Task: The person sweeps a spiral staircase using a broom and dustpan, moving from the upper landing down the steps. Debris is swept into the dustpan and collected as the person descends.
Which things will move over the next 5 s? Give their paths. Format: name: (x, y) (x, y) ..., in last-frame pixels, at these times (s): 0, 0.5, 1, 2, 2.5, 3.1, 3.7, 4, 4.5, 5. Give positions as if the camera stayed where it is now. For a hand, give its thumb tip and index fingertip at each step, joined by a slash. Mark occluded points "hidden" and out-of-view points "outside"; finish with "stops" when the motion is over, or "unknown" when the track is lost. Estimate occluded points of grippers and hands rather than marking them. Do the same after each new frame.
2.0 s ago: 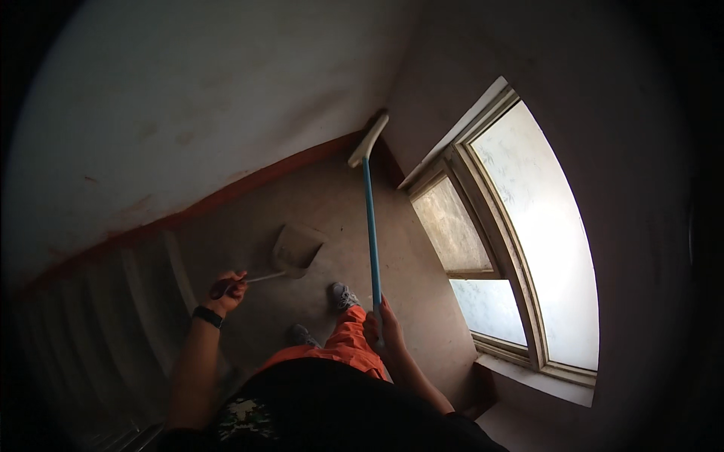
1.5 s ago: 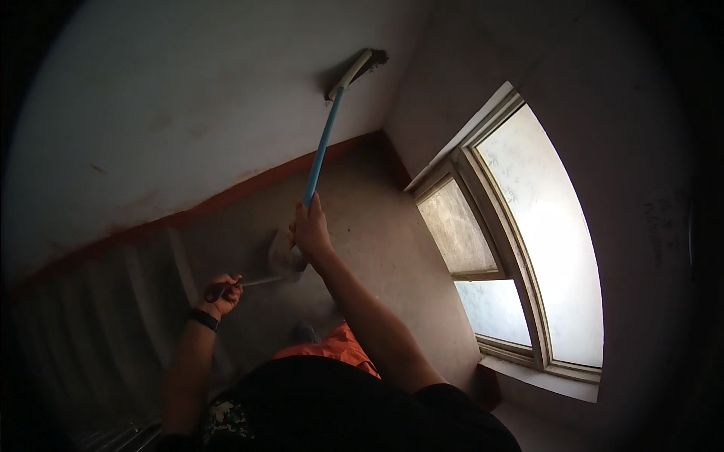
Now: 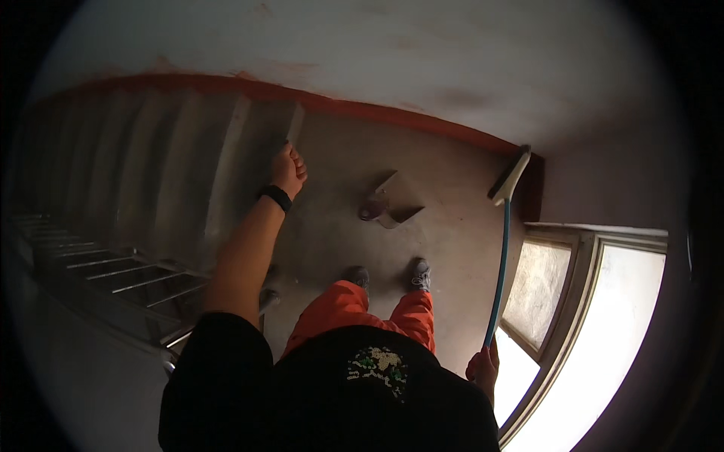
broom with blue handle: (505, 243) (472, 240) (468, 240) (495, 255) (499, 254) (496, 257) (490, 261) (499, 249) (510, 221) (482, 270)
left hand: (289, 143)/(289, 160) (280, 155)/(281, 176) (284, 164)/(287, 193) (354, 172)/(357, 202) (370, 166)/(388, 178) (369, 167)/(415, 156) (352, 170)/(335, 150) (361, 184)/(370, 209) (370, 237)/(370, 242) (355, 242)/(362, 243)
right hand: (487, 348)/(490, 332) (484, 325)/(482, 313) (476, 325)/(477, 311) (494, 328)/(493, 314) (499, 327)/(498, 314) (497, 328)/(495, 316) (489, 332)/(494, 317) (501, 297)/(505, 287) (499, 251)/(499, 247) (492, 328)/(494, 315)

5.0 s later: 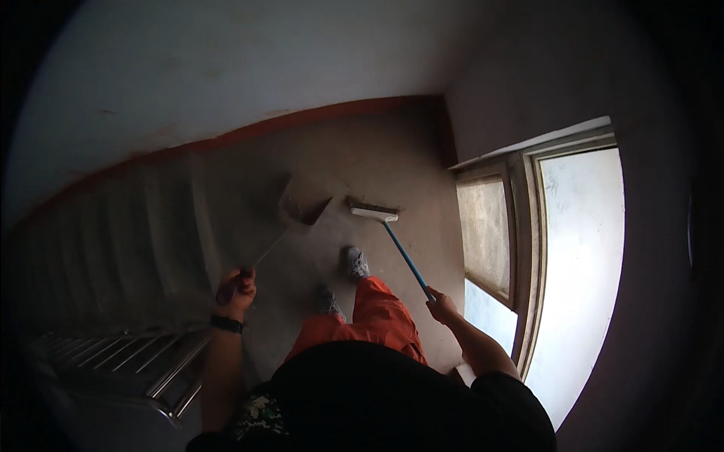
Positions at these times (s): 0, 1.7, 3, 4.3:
broom with blue handle: (398, 245) (350, 236) (405, 303) (507, 336)
long-handled dustpan: (304, 203) (273, 300) (308, 248) (307, 251)
left hand: (236, 269)/(243, 268) (226, 386)/(229, 383) (218, 307)/(230, 310) (239, 273)/(246, 278)
right hand: (429, 302)/(429, 287) (392, 274)/(386, 262) (403, 349)/(406, 339) (439, 389)/(436, 377)

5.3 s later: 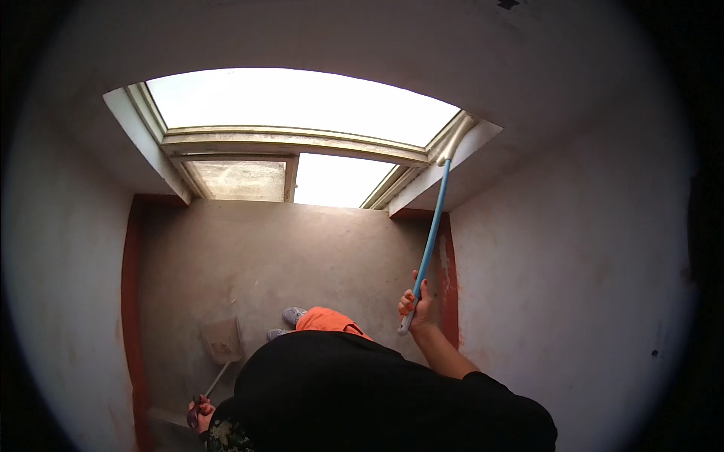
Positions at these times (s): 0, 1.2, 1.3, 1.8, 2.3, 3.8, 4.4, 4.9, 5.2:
broom with blue handle: (439, 209) (174, 200) (191, 195) (297, 200) (401, 213) (280, 214) (180, 192) (275, 190) (335, 174)
left hand: (191, 396)/(198, 394) (214, 403)/(217, 402) (213, 403)/(216, 402) (201, 405)/(208, 403) (191, 395)/(201, 394) (206, 403)/(209, 401) (209, 402)/(212, 402) (202, 401)/(206, 400) (193, 399)/(197, 398)
right hand: (426, 281)/(414, 275) (201, 225)/(200, 229) (215, 218)/(213, 223) (347, 231)/(329, 235) (433, 253)/(421, 254) (330, 271)/(319, 273) (208, 212)/(207, 217) (343, 251)/(329, 254) (415, 290)/(403, 280)

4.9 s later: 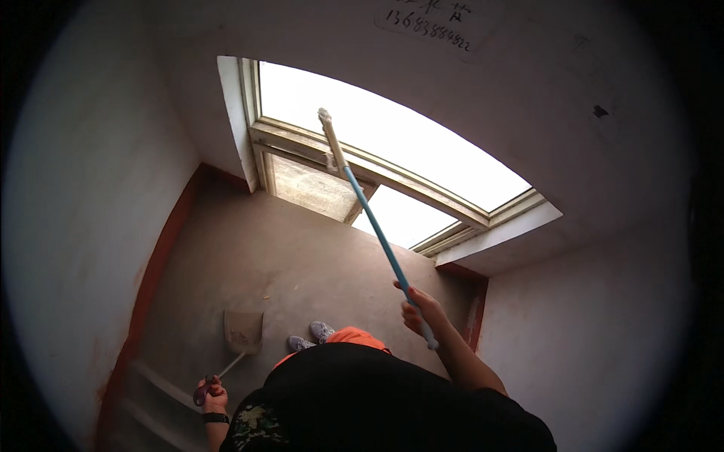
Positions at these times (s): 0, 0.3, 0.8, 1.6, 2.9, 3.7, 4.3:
broom with blue handle: (370, 215) (430, 220) (373, 199) (468, 248) (427, 228) (405, 257) (453, 300)
left hand: (203, 377)/(208, 378) (196, 372)/(200, 372) (198, 366)/(199, 369) (187, 357)/(188, 361) (196, 358)/(197, 361) (189, 365)/(191, 365) (187, 355)/(194, 357)
right hand: (414, 288)/(399, 286) (466, 338)/(456, 327) (429, 315)/(421, 299) (496, 379)/(483, 365) (463, 352)/(458, 333) (439, 345)/(434, 334) (447, 340)/(447, 339)

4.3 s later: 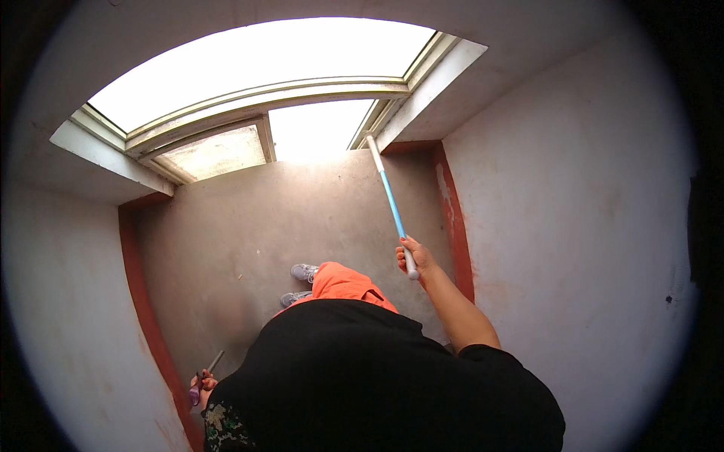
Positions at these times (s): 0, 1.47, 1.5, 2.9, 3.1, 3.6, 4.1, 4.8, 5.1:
broom with blue handle: (389, 197) (373, 157) (370, 155) (355, 188) (356, 180) (314, 192) (303, 183) (250, 190) (241, 214)
long-handled dustpan: (235, 324) (229, 308) (228, 308) (231, 301) (233, 302) (233, 305) (225, 309) stops
left hand: (195, 373)/(201, 371) (205, 370)/(211, 366) (205, 370)/(212, 366) (217, 369)/(227, 363) (217, 372)/(231, 366) (222, 377)/(238, 371) (227, 382)/(231, 375) (237, 384)/(238, 378) (244, 384)/(245, 379)
right hand: (401, 244)/(401, 243) (397, 183)/(397, 186) (391, 184)/(390, 187) (367, 206)/(366, 209) (379, 202)/(377, 204) (328, 218)/(329, 218) (321, 205)/(320, 204) (270, 205)/(271, 203) (267, 217)/(268, 213)

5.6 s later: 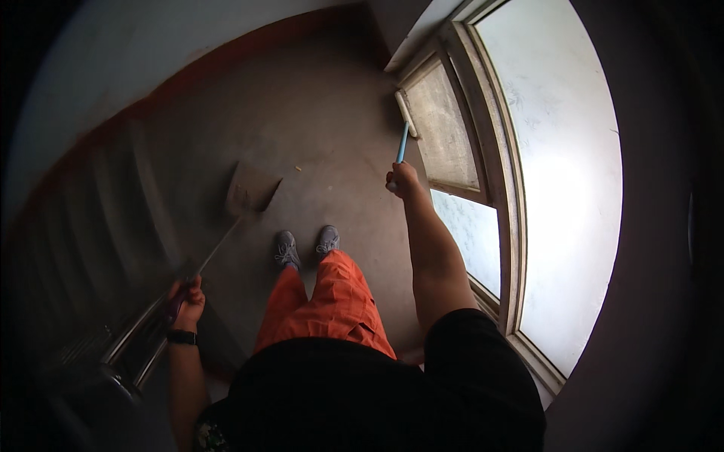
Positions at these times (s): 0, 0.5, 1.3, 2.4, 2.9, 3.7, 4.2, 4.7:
broom with blue handle: (403, 144) (393, 160) (368, 187) (526, 181) (485, 231) hidden hidden (428, 295)
long-handled dustpan: (251, 191) (247, 192) (244, 188) (237, 206) hidden hidden hidden (237, 226)
left hand: (178, 278)/(185, 277) (184, 281)/(190, 280) (187, 277)/(194, 272) (198, 248)/(205, 247) (234, 210)/(230, 214) (253, 199)/(253, 204) (285, 205)/(286, 210) (198, 234)/(195, 241)
right hand: (394, 166)/(396, 167) (405, 202)/(405, 195) (385, 238)/(386, 229) (440, 331)/(454, 310) (407, 307)/(418, 295) (416, 299)/(420, 288) (426, 323)/(425, 318) (421, 313)/(420, 314)

